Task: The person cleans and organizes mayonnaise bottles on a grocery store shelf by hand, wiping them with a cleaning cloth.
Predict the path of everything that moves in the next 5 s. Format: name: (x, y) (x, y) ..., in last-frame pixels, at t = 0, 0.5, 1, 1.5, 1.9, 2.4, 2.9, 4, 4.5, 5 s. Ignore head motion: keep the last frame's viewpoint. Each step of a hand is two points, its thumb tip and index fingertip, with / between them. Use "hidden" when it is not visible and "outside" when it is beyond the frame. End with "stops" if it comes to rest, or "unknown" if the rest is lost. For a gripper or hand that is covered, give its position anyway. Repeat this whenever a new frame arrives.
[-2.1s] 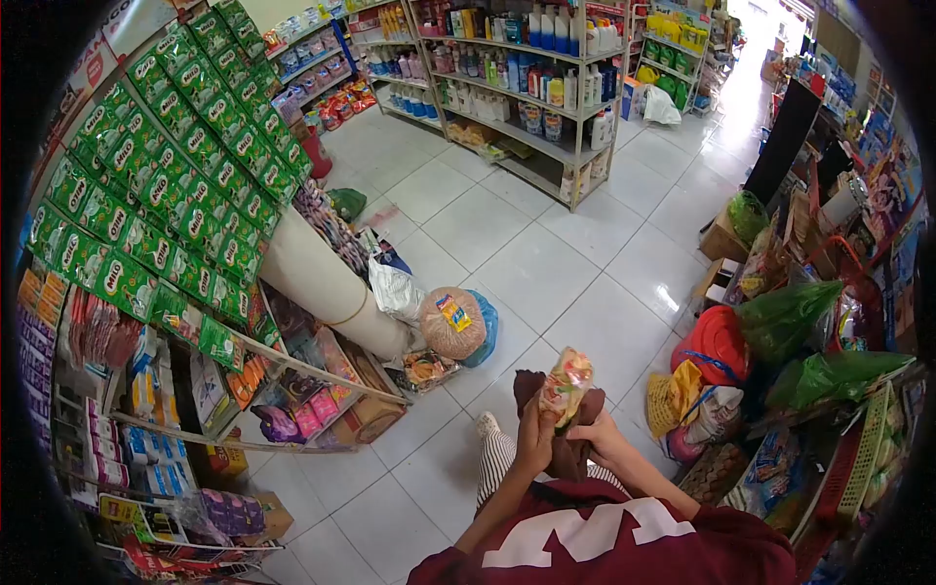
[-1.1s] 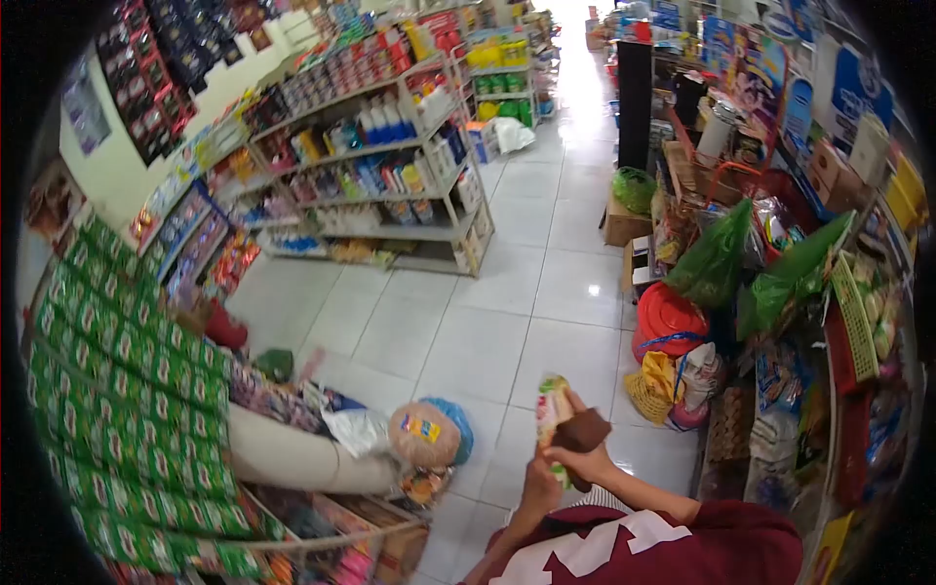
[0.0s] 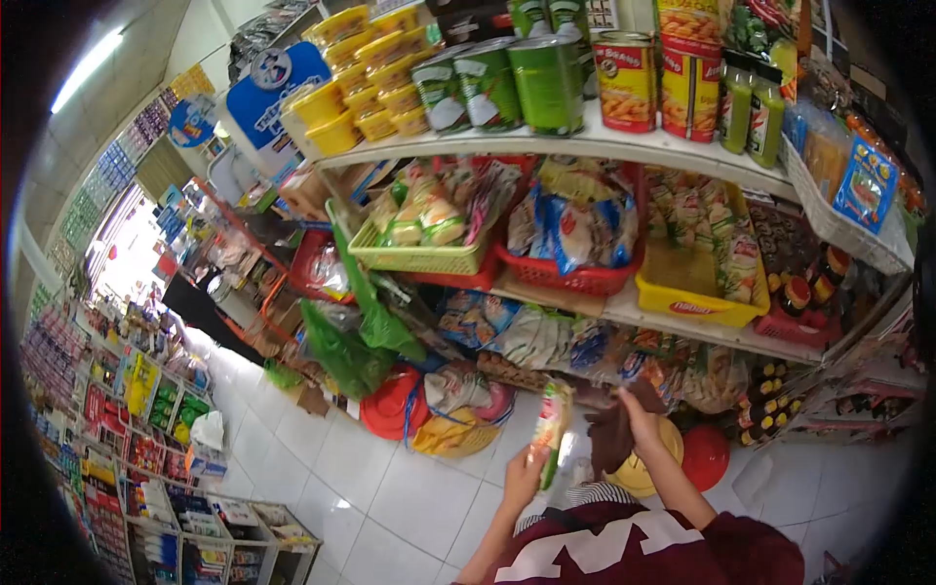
brown cleaning cloth: (617, 426) (685, 454) (611, 446) (542, 377) (520, 423) hidden hidden (566, 449) (566, 449) (564, 457)
mayonnaise bottle in wrapper: (551, 430) (378, 220) (371, 218) stops
mayonnaise bottle in wrapper: (741, 266) (741, 266) (741, 266) (741, 266) (736, 262) (675, 319) (580, 368) (501, 548) (484, 542) (484, 531)
left hand: (540, 447)/(541, 451) (395, 232)/(363, 233) (582, 336)/(573, 309) (568, 356)/(565, 341) (547, 361)/(537, 338) (601, 370)/(612, 355) (578, 404)/(585, 383) (513, 553)/(517, 551) (484, 549)/(500, 544) (479, 542)/(496, 530)
right hand: (626, 394)/(621, 393) (718, 391)/(710, 394) (670, 347)/(654, 352) (726, 275)/(729, 272) (736, 269)/(743, 271) (685, 329)/(687, 324) (622, 383)/(617, 387) (594, 500)/(598, 500) (564, 466)/(565, 457) (557, 471)/(559, 467)

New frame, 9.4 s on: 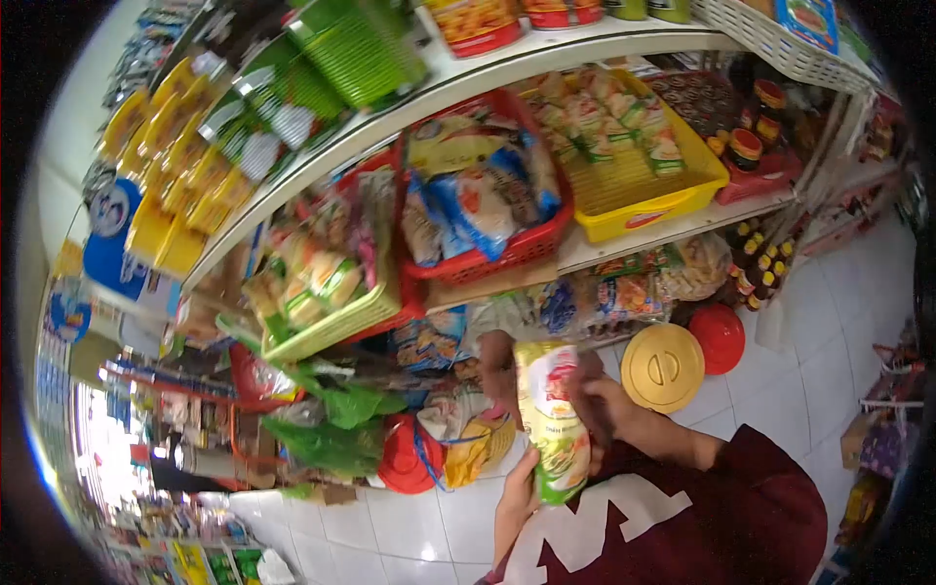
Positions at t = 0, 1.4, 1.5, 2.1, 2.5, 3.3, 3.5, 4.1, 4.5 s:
brown cleaning cloth: (505, 373) (618, 256) (623, 259) (635, 304) (642, 324) (644, 311) (641, 311) (659, 322) (651, 379)
mayonnaise bottle in wrapper: (554, 420) (429, 473) (423, 479) (446, 475) (437, 476) (231, 364) (231, 305) (259, 283) (266, 299)
yellow plastic basket: (629, 161) (636, 164) (635, 160) (646, 186) (651, 203) (655, 195) (660, 198) (651, 202) (653, 202)
left hand: (519, 450)/(557, 435) (406, 459)/(425, 455) (404, 467)/(419, 463) (427, 465)/(445, 466) (414, 468)/(432, 461) (263, 348)/(236, 379) (255, 314)/(229, 323) (270, 311)/(255, 304) (579, 237)/(574, 226)
right hand: (572, 392)/(555, 383) (613, 227)/(634, 205) (609, 227)/(633, 205) (621, 259)/(645, 235) (633, 284)/(656, 264) (639, 281)/(659, 261) (640, 282)/(663, 260) (642, 286)/(664, 258) (655, 375)/(662, 351)

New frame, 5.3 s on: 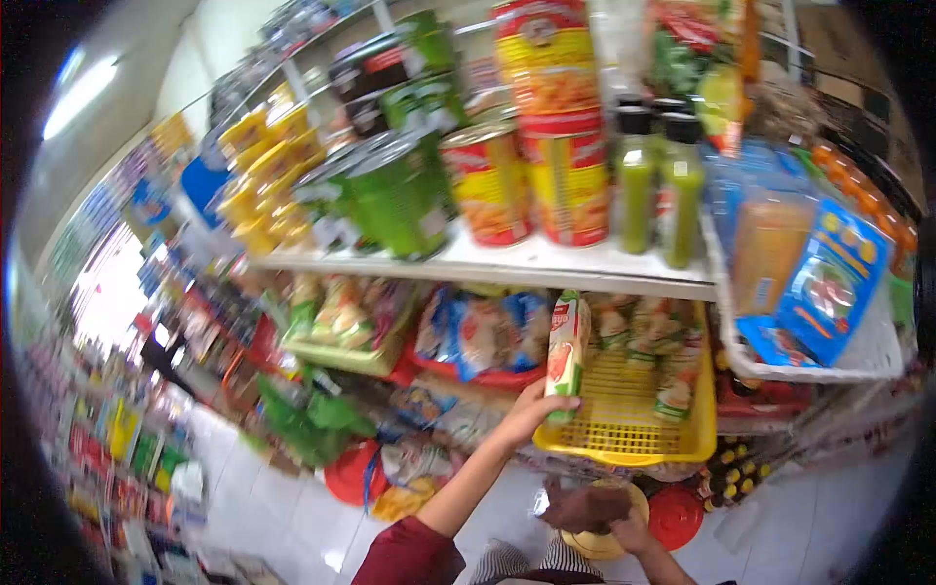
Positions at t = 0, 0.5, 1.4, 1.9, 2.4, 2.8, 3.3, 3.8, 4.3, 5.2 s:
brown cleaning cloth: (585, 507) outside outside outside (474, 515) (454, 523) outside outside outside (392, 581)
mayonnaise bottle in wrapper: (565, 355) (383, 569) outside outside (474, 544) (449, 553) outside outside outside (357, 546)
left hand: (573, 400)/(573, 392) outside outside outside (492, 553)/(478, 549) (461, 562)/(456, 564) outside outside outside (409, 580)/(361, 564)
right hand: (605, 514)/(602, 495) outside/(385, 559) outside outside (478, 498)/(470, 497) (450, 507)/(464, 510) outside outside outside (395, 583)/(383, 557)

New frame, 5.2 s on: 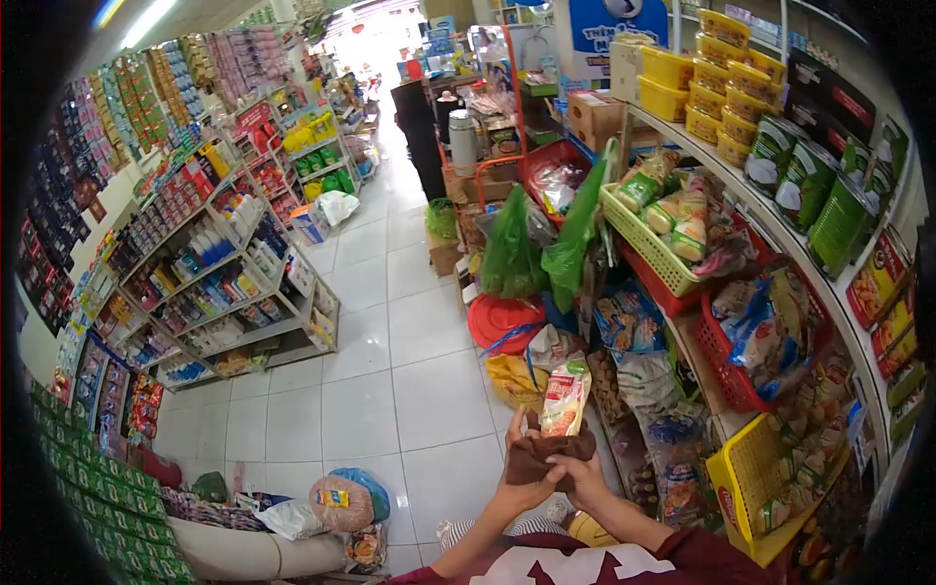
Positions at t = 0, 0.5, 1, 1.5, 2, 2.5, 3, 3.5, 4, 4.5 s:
brown cleaning cloth: (547, 456) (413, 526) (332, 516) (454, 553) (625, 526) (648, 507) (670, 446) (778, 431) (784, 435) (790, 438)
mayonnaise bottle in wrapper: (563, 407) (395, 487) (307, 496) (419, 528) (584, 510) (671, 474) (651, 186) stops
left hand: (565, 469)/(534, 420) (379, 474)/(412, 476) (287, 477)/(303, 479) (408, 550)/(416, 512) (597, 527)/(616, 505) (657, 480)/(660, 452) (646, 192)/(637, 180) (674, 239)/(676, 233) (699, 361)/(704, 361) (728, 451)/(742, 425)
right hand: (553, 462)/(560, 431) (414, 517)/(401, 499) (332, 506)/(329, 498) (455, 542)/(452, 535) (628, 527)/(629, 506) (666, 495)/(669, 479) (671, 443)/(665, 433) (804, 437)/(795, 421) (818, 440)/(839, 444) (774, 433)/(781, 431)

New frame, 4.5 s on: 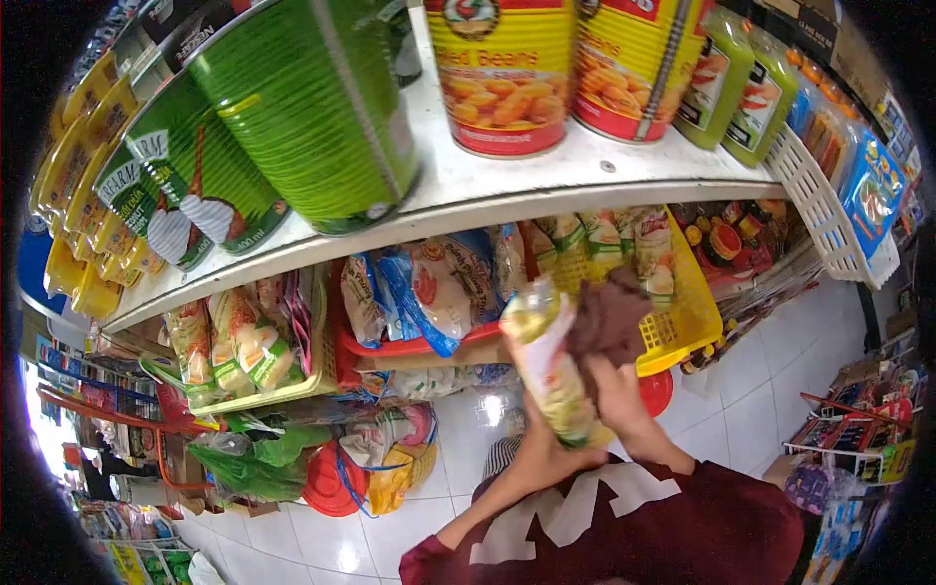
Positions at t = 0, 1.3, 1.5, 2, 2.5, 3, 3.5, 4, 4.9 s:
brown cleaning cloth: (608, 319) outside (412, 584) outside (377, 570) (393, 571) (415, 583) (477, 543) (456, 503)
mayonnaise bottle in wrapper: (547, 363) (461, 525) (479, 562) (393, 557) (448, 549) (407, 540) (378, 525) (242, 385) (208, 333)
left hand: (579, 429)/(548, 386) outside/(479, 574) outside outside outside outside outside/(389, 566) (265, 474)/(234, 462) (472, 528)/(439, 510)
right hand: (588, 351)/(587, 327) outside outside/(400, 559) outside outside/(375, 568) outside/(385, 575) outside/(403, 571) (477, 553)/(469, 528) (469, 497)/(441, 500)

